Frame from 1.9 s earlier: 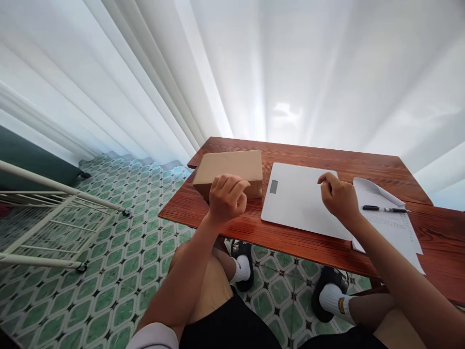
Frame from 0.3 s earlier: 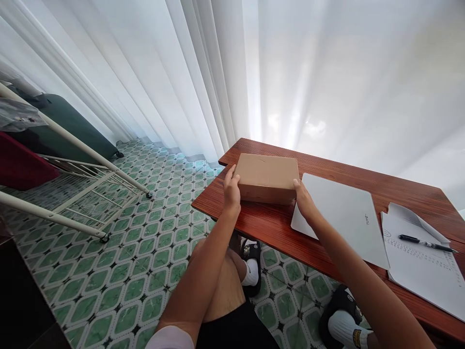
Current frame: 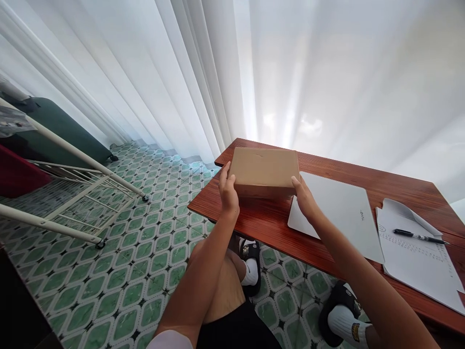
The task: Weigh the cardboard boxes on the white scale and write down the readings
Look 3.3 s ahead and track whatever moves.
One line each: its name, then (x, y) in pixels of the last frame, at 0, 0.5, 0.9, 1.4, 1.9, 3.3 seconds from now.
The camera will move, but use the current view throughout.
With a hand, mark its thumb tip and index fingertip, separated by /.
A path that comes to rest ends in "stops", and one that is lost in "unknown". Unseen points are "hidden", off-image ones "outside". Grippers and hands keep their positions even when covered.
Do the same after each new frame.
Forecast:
brown cardboard box: (264, 172) (297, 170) (334, 177) (358, 190) (358, 194) (352, 198)
left hand: (233, 176)/(230, 163) (261, 175)/(260, 159) (289, 182)/(291, 163) (311, 192)/(313, 173) (315, 194)/(314, 177) (293, 179)/(300, 175)
right hand: (293, 175)/(289, 167) (328, 182)/(322, 171) (362, 199)/(356, 183) (394, 213)/(386, 195) (397, 214)/(390, 197) (432, 219)/(416, 198)

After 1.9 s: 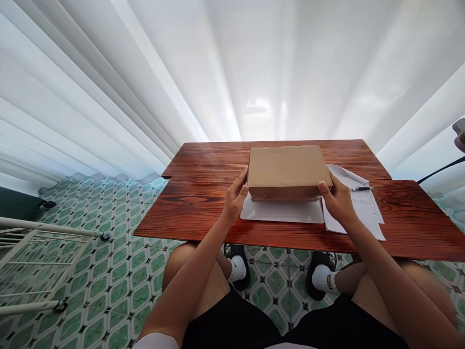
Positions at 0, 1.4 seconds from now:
left hand: (247, 184)/(249, 167) (222, 176)/(231, 169)
right hand: (319, 180)/(319, 165) (340, 177)/(334, 161)

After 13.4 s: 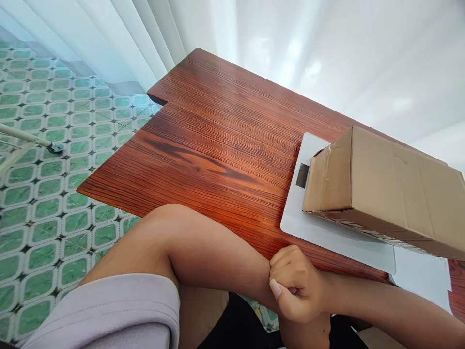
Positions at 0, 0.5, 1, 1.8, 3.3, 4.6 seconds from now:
brown cardboard box: (384, 191) (384, 191) (384, 191) (384, 191) (390, 195) (398, 176)
right hand: (270, 292)/(295, 292) (277, 304)/(297, 319) (412, 316)/outside outside outside/(436, 205) outside/(433, 184)

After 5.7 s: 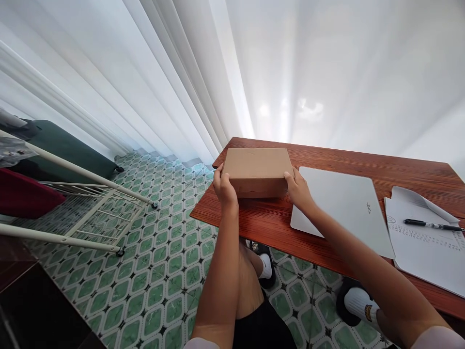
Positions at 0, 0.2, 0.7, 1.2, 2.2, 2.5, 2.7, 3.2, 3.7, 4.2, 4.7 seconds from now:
black pen: (433, 225) (433, 225) (433, 225) (433, 225) (433, 225) (423, 222) (419, 220) outside outside outside outside
left hand: (226, 174)/(225, 164) (226, 176)/(223, 164) (231, 184)/(222, 166) (233, 189)/(219, 164) (450, 321)/(464, 332) outside outside (463, 322)/outside (461, 322)/outside stops
right hand: (287, 172)/(282, 166) (285, 173)/(279, 170) (285, 177)/(282, 169) (290, 178)/(294, 166) (441, 221)/(429, 208) (436, 226)/(425, 213) (429, 225)/(419, 217) outside (452, 231)/(457, 243) (437, 230)/(451, 247) (436, 229)/(446, 247)

